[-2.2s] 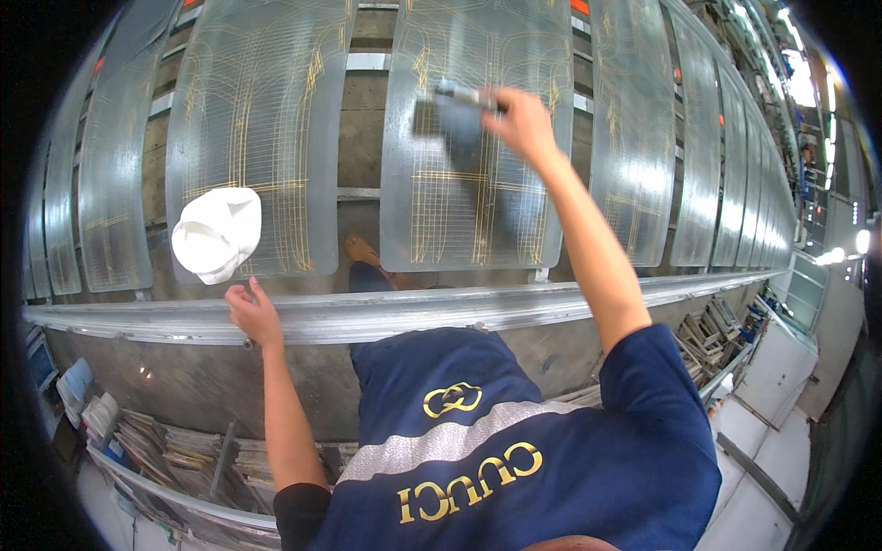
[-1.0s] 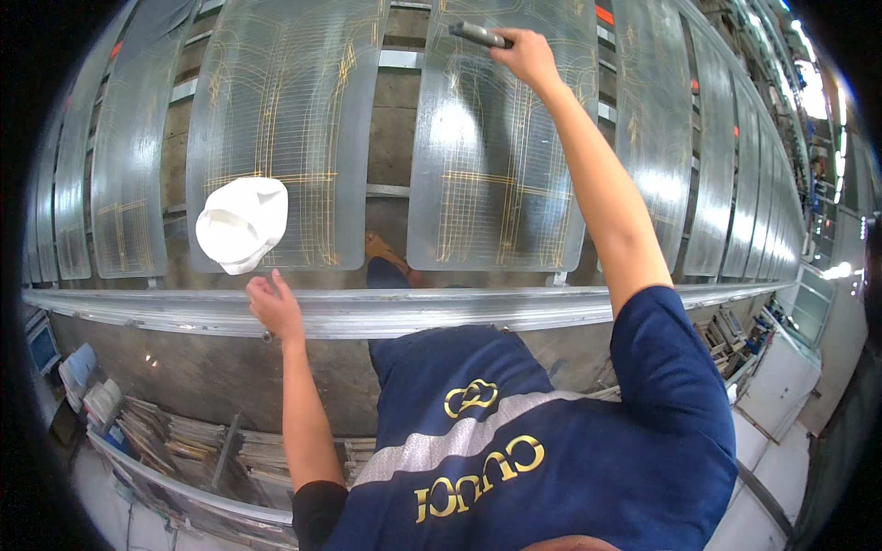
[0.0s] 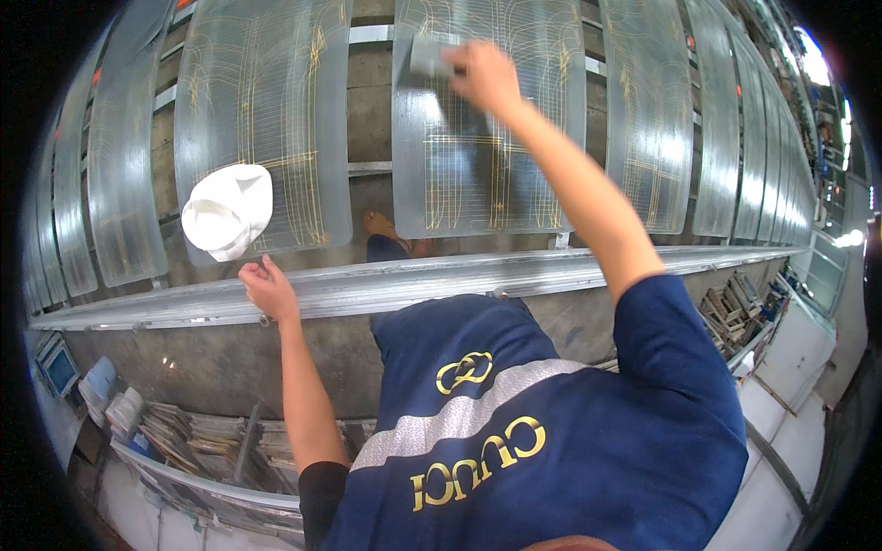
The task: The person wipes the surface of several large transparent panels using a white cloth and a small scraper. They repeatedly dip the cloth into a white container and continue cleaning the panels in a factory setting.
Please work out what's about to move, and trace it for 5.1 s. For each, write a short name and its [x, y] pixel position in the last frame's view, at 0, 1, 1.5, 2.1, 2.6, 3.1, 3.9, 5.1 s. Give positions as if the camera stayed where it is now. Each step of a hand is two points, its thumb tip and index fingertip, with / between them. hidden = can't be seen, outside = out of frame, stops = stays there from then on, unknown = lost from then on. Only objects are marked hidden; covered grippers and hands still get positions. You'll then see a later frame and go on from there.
white plastic jug: [227, 211] [227, 211] [227, 211] [227, 211] [227, 211] [227, 211] [227, 211] [197, 207]
small grey scraper: [436, 56] [545, 240] [508, 31] [526, 65] [470, 216] [453, 38] [434, 28] [377, 207]
left hand: [265, 255]/[258, 266] [262, 258]/[255, 272] [259, 257]/[251, 268] [260, 261]/[254, 271] [350, 353]/[342, 359] [321, 333]/[312, 339] [304, 323]/[296, 328] [213, 218]/[203, 200]
right hand: [458, 77]/[446, 55] [565, 265]/[556, 237] [527, 47]/[519, 23] [543, 82]/[538, 58] [492, 240]/[472, 220] [476, 53]/[463, 36] [453, 46]/[442, 28] [375, 236]/[390, 215]

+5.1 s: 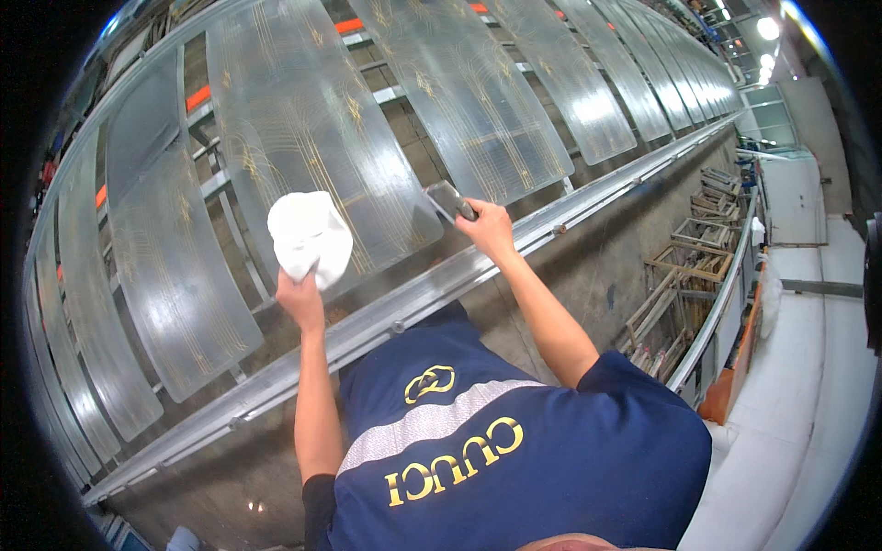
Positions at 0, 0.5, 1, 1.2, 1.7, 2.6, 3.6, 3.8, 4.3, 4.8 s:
white plastic jug: [309, 238] [203, 310] [179, 299] [167, 299] [147, 311] [153, 322] [164, 338] stops
small grey scraper: [451, 202] [317, 245] [225, 286] [209, 288] [209, 286] [214, 291] [274, 158] [307, 237] [271, 149] [328, 266]
left hand: [312, 264]/[295, 253] [198, 346]/[187, 305] [135, 328]/[147, 293] [123, 326]/[135, 293] [117, 350]/[127, 309] [144, 356]/[144, 319] [197, 360]/[180, 369] [210, 378]/[192, 388] [232, 374]/[223, 380] [235, 381]/[228, 388]
right hand: [459, 222]/[461, 205] [330, 244]/[329, 235] [239, 285]/[237, 277] [224, 288]/[216, 273] [219, 290]/[212, 281] [227, 309]/[221, 284] [294, 166]/[284, 153] [330, 234]/[304, 225] [289, 154]/[270, 150] [357, 262]/[324, 254]

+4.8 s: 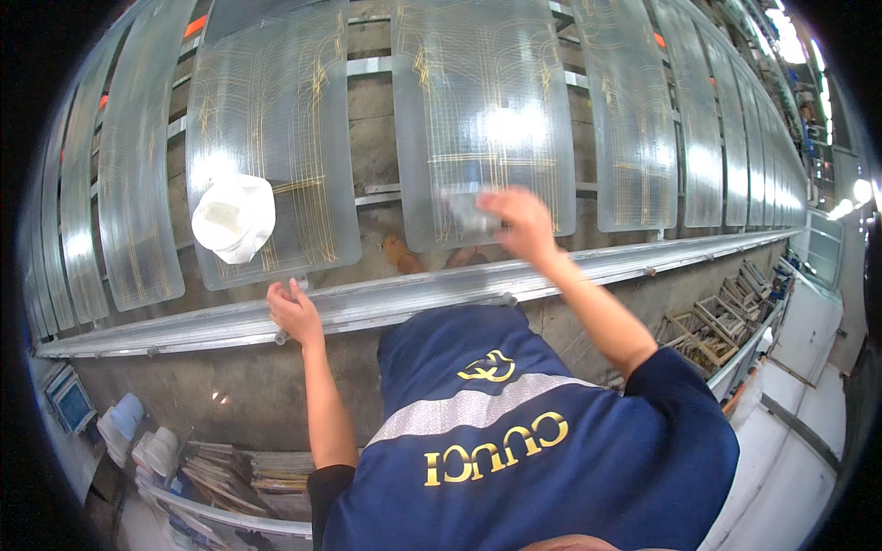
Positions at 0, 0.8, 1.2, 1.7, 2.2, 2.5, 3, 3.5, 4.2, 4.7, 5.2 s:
small grey scraper: [473, 211] [519, 135] [511, 128] [540, 76] [542, 231] [484, 52] [479, 230] [445, 126] [640, 117] [633, 233] [648, 172]
left hand: [293, 281]/[279, 285] [289, 282]/[277, 287] [288, 279]/[273, 284] [288, 278]/[273, 282] [292, 283]/[277, 287] [292, 276]/[277, 279] [296, 279]/[280, 282] [295, 277]/[279, 281] [368, 333]/[354, 341] [449, 350]/[434, 354] [456, 341]/[438, 344]
right hand: [501, 220]/[480, 198] [545, 150]/[536, 128] [537, 146]/[524, 126] [553, 94]/[545, 74] [565, 241]/[550, 219] [502, 74]/[492, 56] [503, 241]/[486, 218] [476, 151]/[454, 128] [645, 131]/[645, 115] [643, 243]/[642, 227] [659, 191]/[656, 173]

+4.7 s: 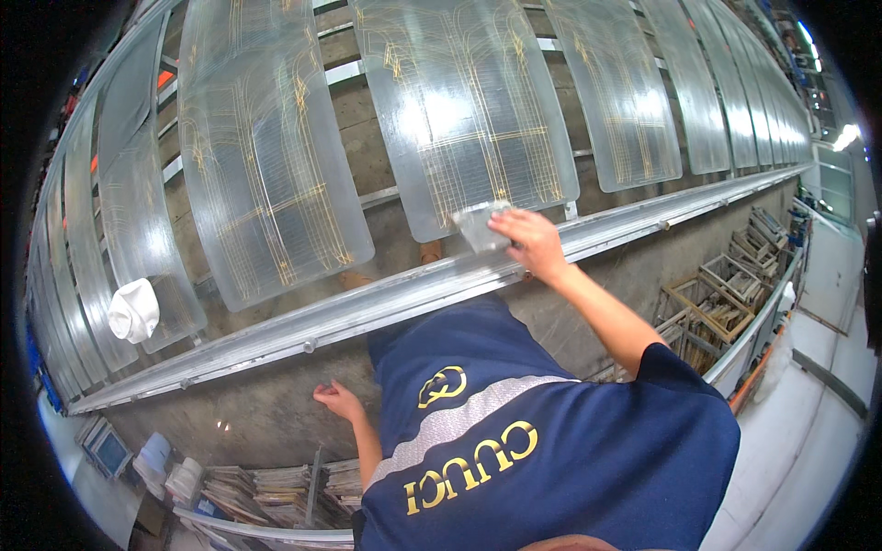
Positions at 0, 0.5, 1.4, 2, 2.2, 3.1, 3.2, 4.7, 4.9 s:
small grey scraper: [484, 226] [508, 133] [489, 134] [285, 129] [297, 158] [335, 261] [333, 275] [274, 295] [227, 174]
left hand: [332, 381]/[319, 385] [333, 372]/[316, 377] [342, 385]/[324, 386] [304, 368]/[288, 365] [280, 380]/[270, 377] [273, 384]/[263, 381] [275, 382]/[266, 378] [272, 378]/[262, 373] [262, 366]/[256, 361]
right hand: [512, 234]/[492, 216] [538, 152]/[518, 131] [522, 144]/[504, 127] [310, 132]/[298, 118] [329, 168]/[306, 157] [368, 265]/[336, 251] [365, 279]/[330, 261] [301, 296]/[271, 284] [249, 175]/[232, 164]

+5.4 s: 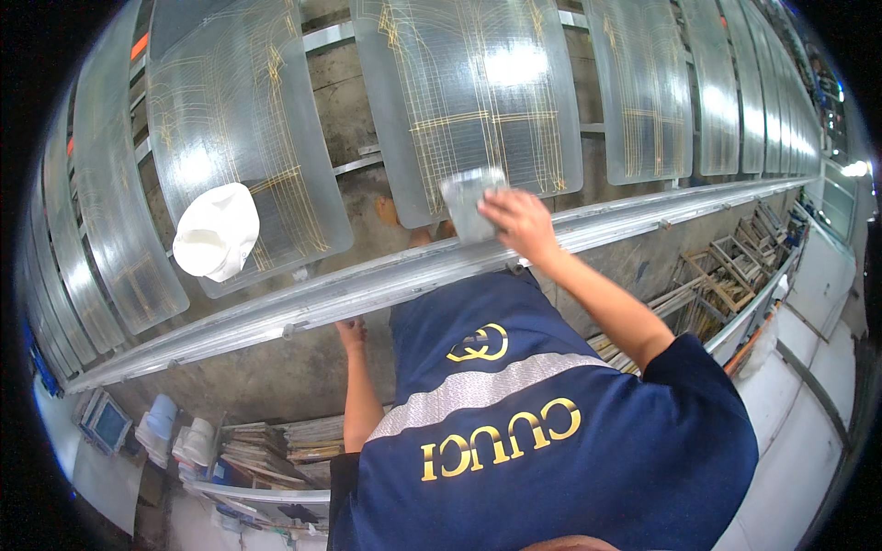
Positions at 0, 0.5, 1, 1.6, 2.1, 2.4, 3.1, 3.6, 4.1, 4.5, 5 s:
white plastic jug: [216, 231] [216, 231] [216, 231] [216, 231] [216, 231] [216, 231] [175, 223] [122, 325] [111, 333] [117, 338] [122, 350]
small grey scraper: [474, 204] outside [548, 202] outside [511, 218] [485, 173] [297, 251] [203, 253] [165, 267] [161, 273] [165, 284]
left hand: [359, 313]/[339, 307] [334, 313]/[318, 313] [373, 336]/[357, 333] [381, 351]/[363, 348] [365, 362]/[352, 362] [272, 291]/[234, 307] [186, 221]/[174, 209] [119, 329]/[117, 300] [99, 355]/[99, 319] [104, 359]/[98, 323] [114, 356]/[101, 328]
right hand: [503, 217]/[483, 197] [543, 8]/outside [572, 219]/[563, 196] [475, 3]/outside [533, 225]/[518, 209] [497, 203]/[494, 187] [309, 267]/[316, 249] [212, 267]/[214, 245] [174, 280]/[172, 264] [170, 287]/[167, 267] [180, 300]/[175, 273]

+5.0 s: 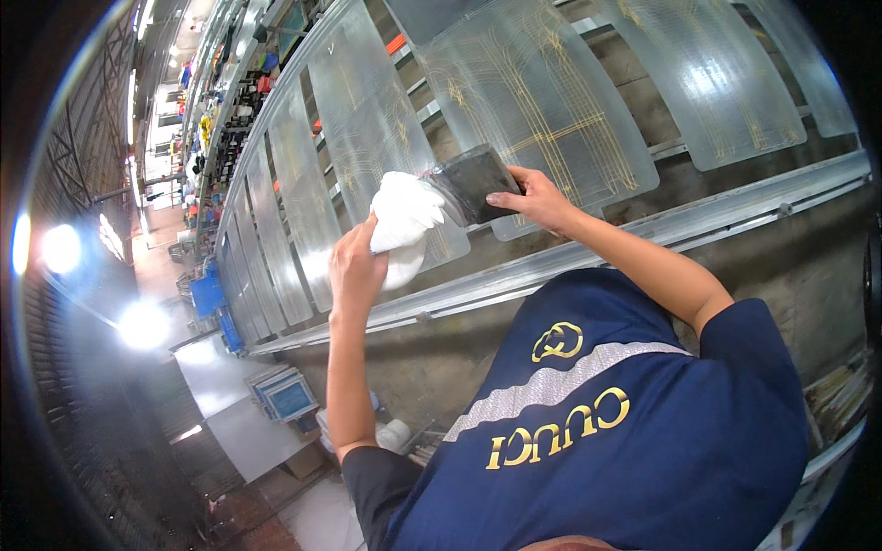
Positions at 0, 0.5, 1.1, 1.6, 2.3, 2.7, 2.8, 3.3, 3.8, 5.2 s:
white plastic jug: [405, 220] [401, 229] [404, 250] stops
small grey scraper: [473, 186] [536, 138] [568, 120] [527, 37] [565, 103] [582, 140] [593, 158] [534, 57] [554, 90] [553, 214]
left hand: [377, 247]/[376, 210] [410, 244]/[401, 240] [426, 268]/[419, 271] [440, 270]/[434, 272] [455, 273]/[431, 282] [459, 274]/[429, 282] [460, 277]/[430, 284] [455, 270]/[429, 279] [456, 275]/[428, 283] [461, 280]/[423, 288]
right hand: [490, 199]/[484, 183] [558, 128]/[553, 126] [601, 132]/[571, 114] [544, 39]/[530, 33] [581, 108]/[563, 93] [613, 144]/[583, 129] [619, 156]/[590, 143] [556, 62]/[534, 53] [583, 92]/[560, 77] [577, 218]/[547, 207]

